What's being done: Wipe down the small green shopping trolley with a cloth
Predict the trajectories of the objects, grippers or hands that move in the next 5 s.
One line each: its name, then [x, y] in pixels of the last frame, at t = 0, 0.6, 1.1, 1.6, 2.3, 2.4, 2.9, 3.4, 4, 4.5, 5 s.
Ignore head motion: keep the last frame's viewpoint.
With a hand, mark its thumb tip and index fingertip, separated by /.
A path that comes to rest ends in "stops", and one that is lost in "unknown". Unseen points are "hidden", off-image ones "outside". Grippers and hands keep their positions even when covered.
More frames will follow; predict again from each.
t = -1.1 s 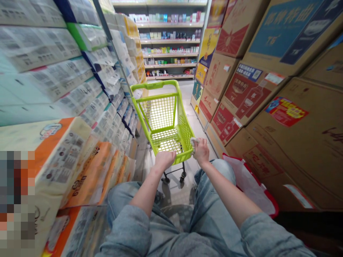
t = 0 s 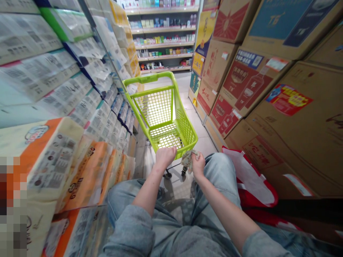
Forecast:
crumpled pale cloth: [188, 159] [188, 157] [190, 156] [185, 161] [186, 162] [186, 161] [187, 160] [188, 162] [191, 145] [183, 150] [183, 143]
right hand: [193, 153]/[193, 154] [191, 149]/[192, 151] [193, 152]/[194, 152] [187, 154]/[189, 154] [188, 153]/[188, 154] [189, 154]/[188, 156] [188, 151]/[193, 151] [191, 153]/[192, 153] [188, 144]/[187, 142] [183, 152]/[180, 148] [182, 139]/[183, 145]

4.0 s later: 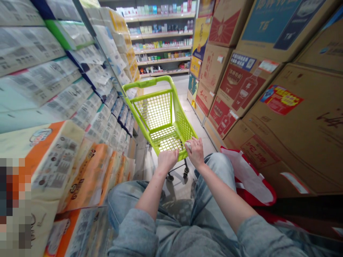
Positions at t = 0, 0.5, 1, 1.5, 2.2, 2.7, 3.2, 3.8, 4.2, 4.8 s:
crumpled pale cloth: [189, 146] [181, 150] [181, 143] [178, 148] [188, 142] [186, 145] [191, 137] [192, 134] [190, 135] [190, 138]
left hand: [178, 150]/[173, 156] [176, 150]/[174, 155] [170, 146]/[166, 152] [169, 143]/[167, 149] [171, 143]/[168, 150] [171, 144]/[168, 151] [178, 145]/[175, 151] [181, 154]/[178, 155] stops
right hand: [186, 144]/[185, 142] [180, 152]/[178, 148] [180, 140]/[181, 146] [178, 150]/[177, 146] [187, 142]/[186, 142] [187, 146]/[184, 144] [191, 136]/[191, 138] [192, 133]/[192, 135] [189, 135]/[189, 135] [190, 138]/[188, 137]

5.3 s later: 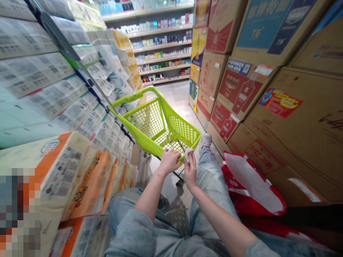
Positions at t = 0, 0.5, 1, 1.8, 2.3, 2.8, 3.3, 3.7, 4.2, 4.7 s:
crumpled pale cloth: [188, 153] [194, 150] [197, 152] [194, 144] [187, 157] [183, 164] [183, 164] [190, 160] [181, 152] [177, 149]
left hand: [180, 161]/[179, 161] [181, 160]/[181, 159] [180, 159]/[181, 158] [173, 148]/[172, 149] [174, 147]/[172, 149] [174, 148]/[172, 149] [176, 147]/[173, 149] [176, 148]/[173, 150] [175, 147]/[174, 147] [175, 145]/[176, 143]
right hand: [185, 162]/[187, 153] [195, 151]/[194, 146] [198, 152]/[199, 147] [193, 145]/[192, 141] [187, 158]/[188, 156] [183, 164]/[183, 161] [184, 162]/[184, 161] [193, 159]/[193, 157] [180, 154]/[180, 150] [175, 150]/[177, 150]

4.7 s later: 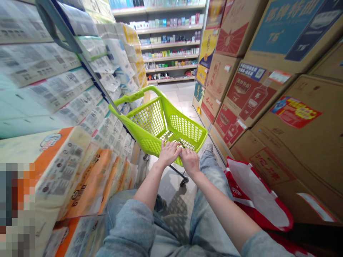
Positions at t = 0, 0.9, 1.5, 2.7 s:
small green shopping trolley: [161, 130] [158, 132] [157, 133] [161, 137]
crumpled pale cloth: [181, 151] [199, 145] [196, 142] [192, 139]
left hand: [180, 148]/[180, 146] [160, 141]/[160, 141] [165, 143]/[164, 145] [158, 147]/[153, 148]
right hand: [179, 153]/[182, 153] [197, 144]/[197, 148] [195, 141]/[195, 140] [192, 142]/[190, 137]

